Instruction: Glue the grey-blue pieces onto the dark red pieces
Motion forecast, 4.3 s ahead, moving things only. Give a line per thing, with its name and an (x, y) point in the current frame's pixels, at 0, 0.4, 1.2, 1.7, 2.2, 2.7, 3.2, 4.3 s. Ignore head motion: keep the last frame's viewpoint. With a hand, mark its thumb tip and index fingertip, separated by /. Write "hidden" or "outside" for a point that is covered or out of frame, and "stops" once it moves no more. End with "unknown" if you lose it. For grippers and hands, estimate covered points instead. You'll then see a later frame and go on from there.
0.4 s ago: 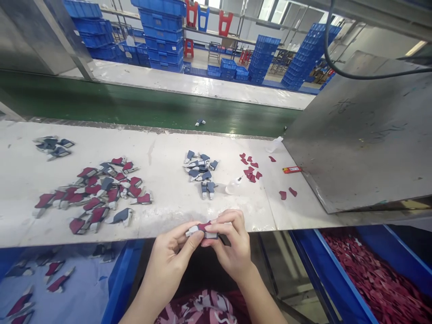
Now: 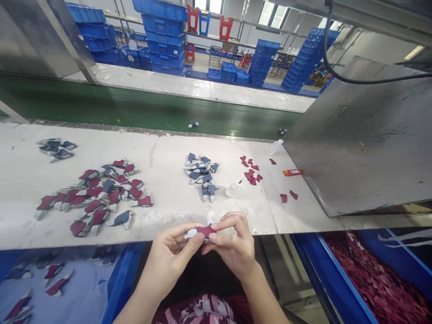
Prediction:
grey-blue piece with dark red panel: (202, 232) (171, 210) hidden hidden hidden hidden hidden hidden
translucent glue bottle: (234, 189) (234, 189) (237, 188) (249, 190) (261, 192) (262, 194) (257, 224) (223, 226)
grey-blue and white piece: (194, 124) (194, 124) (171, 117) hidden hidden hidden (203, 214) (200, 211)
grey-blue and white piece: (283, 131) (283, 131) (283, 131) (283, 131) (255, 117) (208, 159) (208, 159) hidden
left hand: (203, 234)/(206, 227) (168, 208)/(169, 203) (174, 121)/(171, 116) (238, 119)/(234, 116) (249, 128)/(245, 126) (214, 154)/(214, 160) (184, 218)/(191, 219) (194, 221)/(197, 218)
right hand: (204, 238)/(208, 237) (208, 227)/(200, 230) (229, 200)/(226, 190) unknown

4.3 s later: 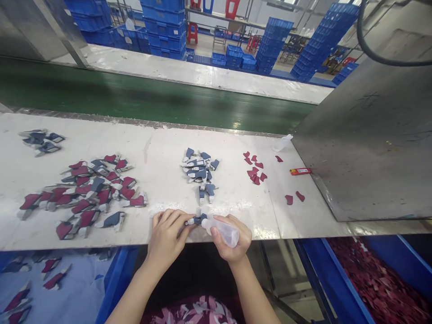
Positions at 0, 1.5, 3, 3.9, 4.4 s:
translucent glue bottle: (223, 231) (233, 227) (250, 215) (227, 187) (227, 187)
grey-blue and white piece: (196, 220) (198, 220) (199, 220) (186, 213) (193, 215)
dark red flat piece: hidden hidden (255, 179) (261, 179) (259, 191)
left hand: (191, 223)/(194, 220) (192, 223)/(194, 219) (193, 223)/(194, 220) (182, 215)/(181, 206) (190, 220)/(189, 209)
right hand: (212, 227)/(214, 217) (225, 221)/(225, 215) (239, 213)/(243, 205) (253, 176)/(258, 178) (257, 193)/(256, 190)

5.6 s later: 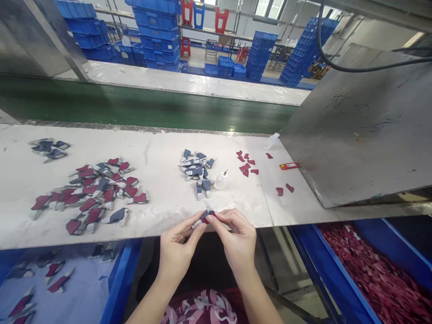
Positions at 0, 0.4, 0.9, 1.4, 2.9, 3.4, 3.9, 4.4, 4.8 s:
grey-blue and white piece: (204, 217) (206, 216) (211, 221) (204, 218) (197, 221) (195, 214) (185, 214) hidden hidden
dark red flat piece: (209, 218) (210, 220) (215, 227) (209, 219) (200, 217) (196, 219) (189, 216) hidden hidden
left hand: (205, 226)/(203, 213) (204, 224)/(203, 212) (206, 234)/(209, 220) (202, 227)/(202, 216) (197, 222)/(199, 215) (196, 222)/(194, 208) (185, 216)/(177, 200) unknown
right hand: (210, 217)/(213, 218) (218, 216)/(217, 207) (221, 221)/(212, 220) (210, 220)/(204, 214) (199, 228)/(211, 203) (203, 219)/(200, 206) (197, 216)/(193, 208) (216, 192)/(212, 183) (220, 190)/(218, 179)

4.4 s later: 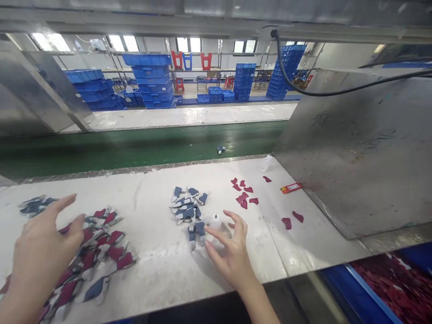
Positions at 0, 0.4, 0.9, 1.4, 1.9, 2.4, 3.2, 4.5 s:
translucent glue bottle: (213, 226) (221, 227) (228, 237) (243, 253) (219, 271) (212, 271) (223, 275) (217, 274)
grey-blue and white piece: (221, 149) (221, 149) (213, 146) (176, 266) (180, 268) (180, 266) (180, 268) (184, 264)
right hand: (211, 240)/(206, 229) (216, 235)/(211, 224) (221, 234)/(222, 228) (227, 248)/(233, 234) (210, 264)/(213, 256) (207, 265)/(208, 257) (217, 266)/(217, 263) (212, 264)/(212, 263)

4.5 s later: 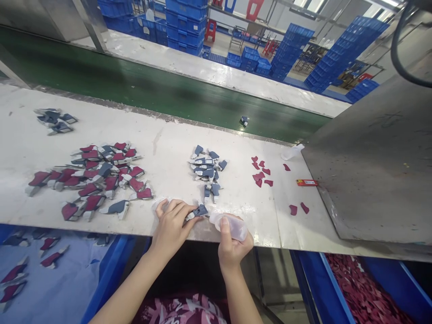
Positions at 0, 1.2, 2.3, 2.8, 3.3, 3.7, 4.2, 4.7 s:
translucent glue bottle: (231, 227) (232, 177) stops
grey-blue and white piece: (198, 212) hidden (197, 208) (212, 212) (210, 217) (213, 218) (214, 226) (210, 225)
grey-blue and white piece: (244, 121) (226, 109) (213, 146) stops
dark red flat piece: (257, 178) (262, 171) (258, 199) (218, 222) (215, 225) (220, 226) (219, 238) (219, 234)
left hand: (198, 215)/(197, 212) (228, 114)/(223, 105) (196, 214)/(191, 203) (207, 222)/(206, 212) (209, 232)/(208, 218) (212, 234)/(211, 224) (213, 242)/(214, 231) (209, 235)/(211, 222)
right hand: (224, 219)/(223, 218) (260, 175)/(268, 170) (254, 198)/(250, 197) (224, 219)/(221, 219) (221, 221)/(219, 220) (223, 226)/(220, 226) (222, 230)/(215, 220) (215, 233)/(212, 214)

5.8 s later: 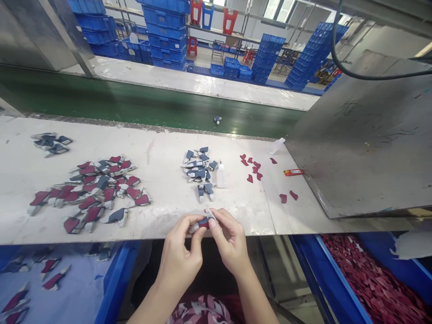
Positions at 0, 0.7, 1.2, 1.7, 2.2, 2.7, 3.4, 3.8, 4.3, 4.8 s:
translucent glue bottle: (221, 176) (221, 176) (221, 176) (221, 176) (222, 179) (226, 189) (235, 208) (238, 212) (231, 213) (232, 212)
grey-blue and white piece: (204, 221) (206, 218) (201, 219) (169, 194) hidden hidden hidden hidden hidden hidden
dark red flat piece: (205, 225) (207, 220) (202, 223) (171, 193) hidden hidden hidden hidden hidden hidden
grey-blue and white piece: (217, 120) (217, 120) (217, 120) (217, 120) (217, 120) (182, 88) (197, 207) (200, 208) stops
left hand: (202, 227)/(206, 222) (202, 225)/(206, 212) (200, 225)/(204, 215) (164, 191)/(170, 189) (166, 121)/(163, 121) (178, 114)/(174, 110) (191, 210)/(196, 207) (199, 215)/(198, 208) stops
right hand: (212, 220)/(202, 212) (211, 218)/(203, 208) (209, 220)/(202, 209) (205, 202)/(201, 189) (219, 177)/(224, 174) unknown

